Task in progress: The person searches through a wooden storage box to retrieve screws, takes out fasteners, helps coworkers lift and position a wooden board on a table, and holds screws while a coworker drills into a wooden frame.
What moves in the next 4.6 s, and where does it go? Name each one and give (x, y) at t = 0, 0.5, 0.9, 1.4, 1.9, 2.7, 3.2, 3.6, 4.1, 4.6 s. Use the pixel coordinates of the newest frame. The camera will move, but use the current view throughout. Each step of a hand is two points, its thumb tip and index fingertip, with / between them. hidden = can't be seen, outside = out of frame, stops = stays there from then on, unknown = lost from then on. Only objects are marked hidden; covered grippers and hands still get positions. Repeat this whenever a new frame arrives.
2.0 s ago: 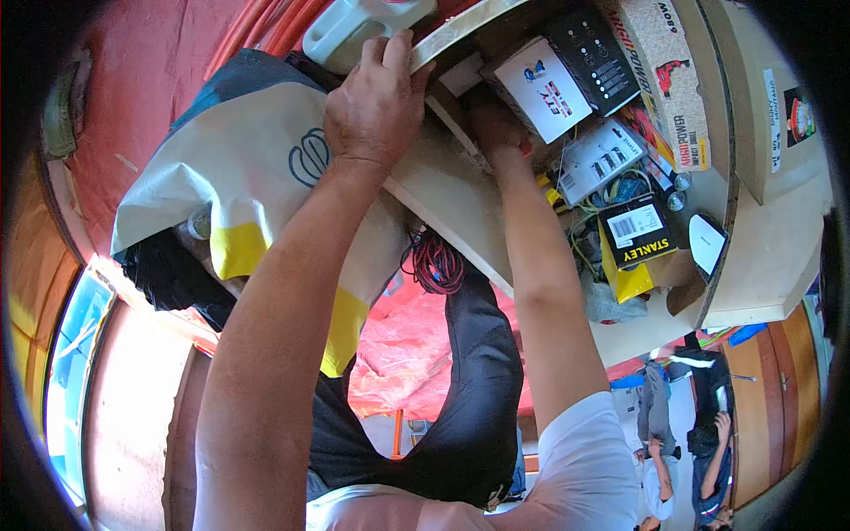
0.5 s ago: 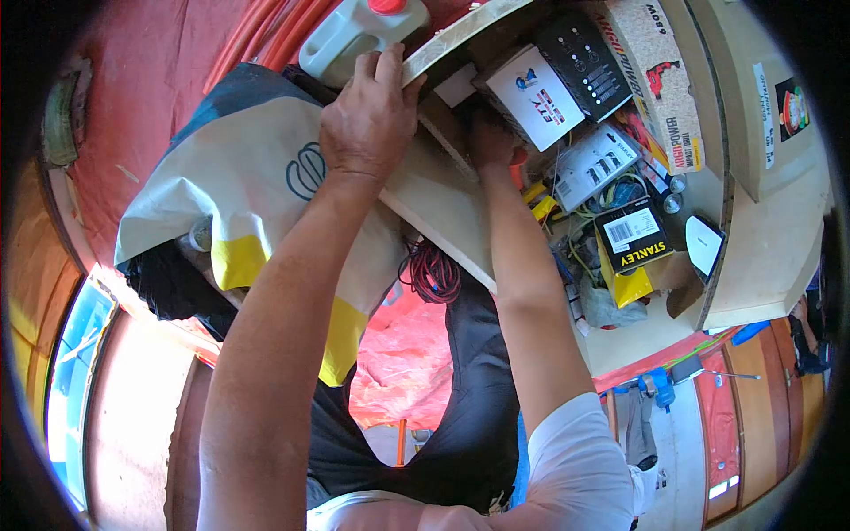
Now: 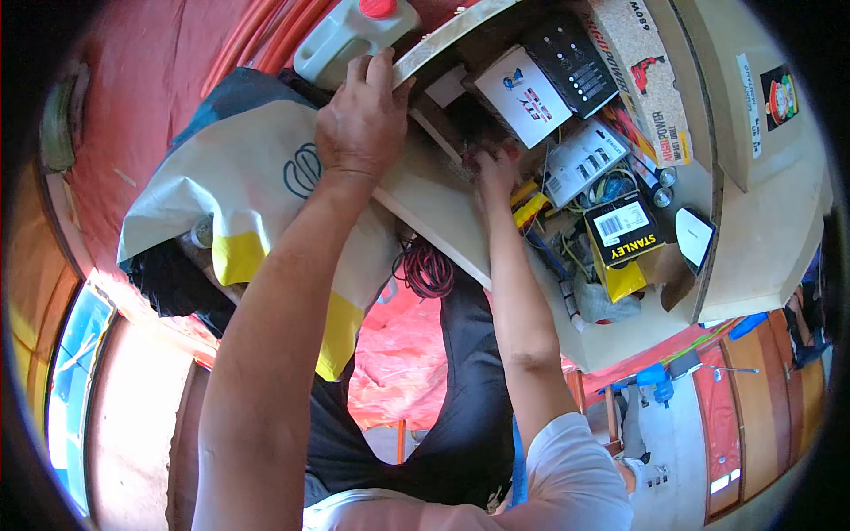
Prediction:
small bunch of dark screws: hidden (493, 160) (506, 162) (539, 188) (516, 170) hidden hidden hidden hidden hidden
right hand: (475, 149)/(477, 141) (494, 169)/(494, 158) (511, 171)/(511, 162) (540, 197)/(540, 185) (520, 178)/(519, 170) (442, 165)/(439, 156) (458, 129)/(459, 126) (462, 133)/(463, 127) (467, 133)/(464, 125) (468, 141)/(466, 134)

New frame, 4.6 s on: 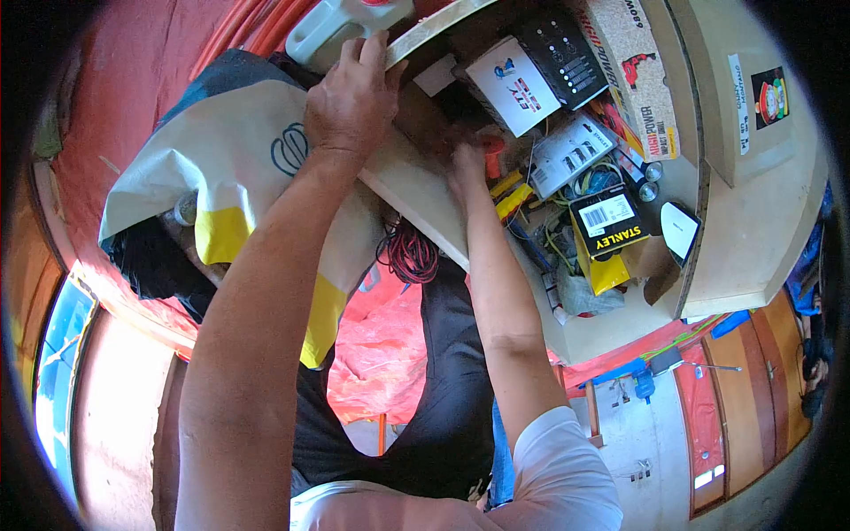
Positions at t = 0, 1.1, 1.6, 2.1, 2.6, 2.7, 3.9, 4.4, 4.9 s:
small white cardboard fastener box: (422, 115) (458, 96) (455, 96) (446, 91) (438, 83) stops
right hand: (455, 130)/(454, 124) (456, 127)/(473, 118) (456, 112)/(484, 101) (446, 104)/(475, 104) (445, 88)/(476, 94) (443, 87)/(476, 88) (451, 133)/(470, 112) (502, 112)/(528, 83) (497, 120)/(538, 68)

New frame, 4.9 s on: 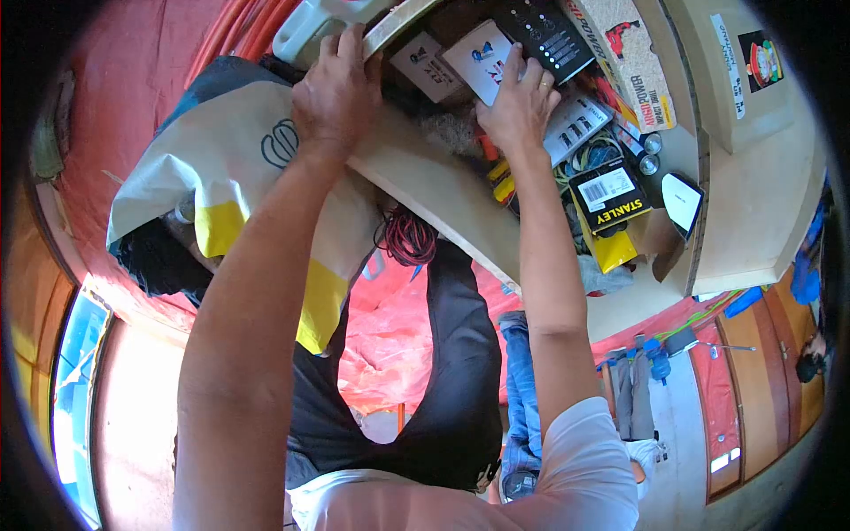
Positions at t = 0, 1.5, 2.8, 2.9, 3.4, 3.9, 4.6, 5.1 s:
black and white ETY carton: (518, 50) (541, 56) stops
left hand: (376, 55)/(361, 28) (392, 54)/(352, 30) (390, 429)/(372, 432) (382, 453)/(370, 456) (363, 417)/(355, 413) (380, 442)/(369, 440) (413, 430)/(410, 420) (458, 407)/(454, 397)
right hand: (485, 99)/(519, 45) (423, 85)/(441, 42) (478, 422)/(476, 417) (468, 424)/(468, 417) (394, 442)/(392, 441) (412, 448)/(411, 446) (404, 425)/(399, 424) (414, 448)/(414, 445)

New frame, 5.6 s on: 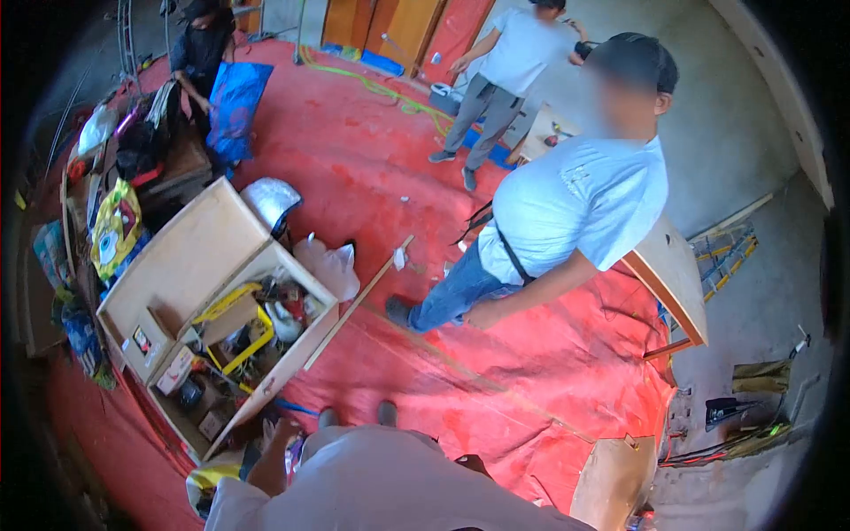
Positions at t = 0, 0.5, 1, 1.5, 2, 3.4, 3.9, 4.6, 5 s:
small bunch of dark screws: hidden hidden hidden hidden hidden (373, 480) (335, 501) outside outside
left hand: (301, 427)/(300, 429) (302, 427)/(298, 428) (308, 440)/(302, 440) (299, 437)/(298, 441) (305, 457)/(306, 459) (360, 472)/(359, 463) (329, 492)/(324, 490) outside/(286, 529) outside
right hand: (452, 462)/(454, 465) (453, 461)/(458, 455) (456, 442)/(458, 441) (456, 375)/(446, 372) (415, 368)/(395, 366) (370, 476)/(366, 476) (333, 499)/(327, 497) outside outside

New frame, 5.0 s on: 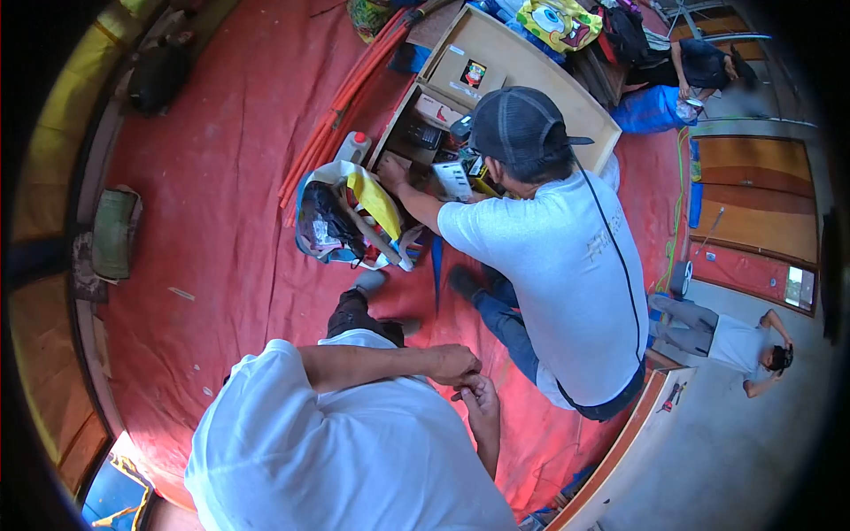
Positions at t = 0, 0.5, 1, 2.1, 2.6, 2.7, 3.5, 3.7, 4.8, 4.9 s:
left hand: (476, 384)/(467, 376) (467, 376)/(456, 369) (465, 377)/(465, 374) (464, 387)/(467, 381) (471, 397)/(461, 388) (472, 398)/(459, 388) (457, 401)/(456, 395) (458, 400)/(455, 394) (466, 395)/(467, 393) (466, 391)/(469, 389)
right hand: (464, 389)/(466, 377) (461, 385)/(462, 369) (455, 385)/(459, 370) (456, 398)/(460, 380) (464, 399)/(464, 387) (465, 399)/(465, 388) (449, 406)/(453, 391) (450, 404)/(453, 391) (453, 402)/(459, 384) (453, 401)/(459, 383)

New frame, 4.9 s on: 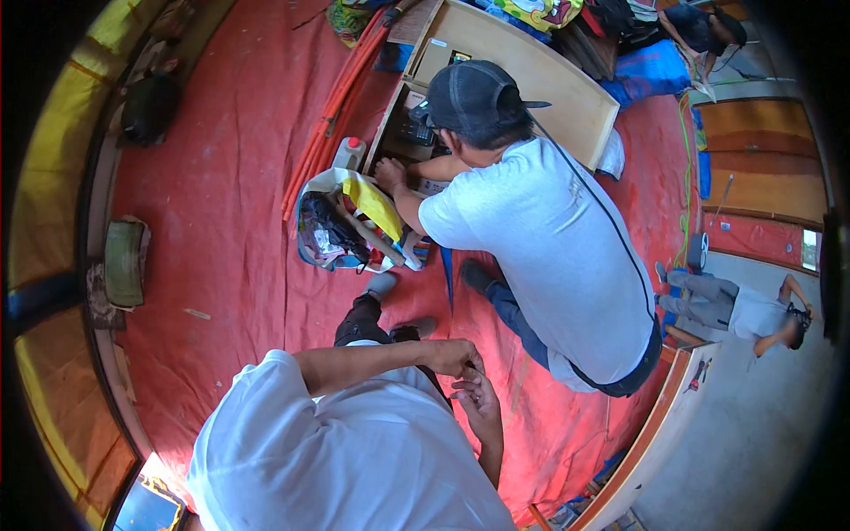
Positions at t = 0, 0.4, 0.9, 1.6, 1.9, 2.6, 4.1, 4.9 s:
small bunch of dark screws: (471, 381) (464, 388) (465, 386) (479, 387) (495, 382) (494, 373) (492, 369) (489, 368)
left hand: (474, 382)/(477, 380) (469, 383)/(469, 378) (467, 385)/(459, 375) (480, 397)/(496, 376) (499, 387)/(480, 390) (509, 367)/(474, 376) (495, 370)/(472, 377) (497, 370)/(484, 381)
right hand: (461, 394)/(466, 374) (454, 393)/(462, 375) (455, 392)/(461, 376) (467, 394)/(467, 378) (484, 385)/(490, 369) (470, 379)/(475, 375) (481, 369)/(498, 349) (468, 369)/(498, 344)

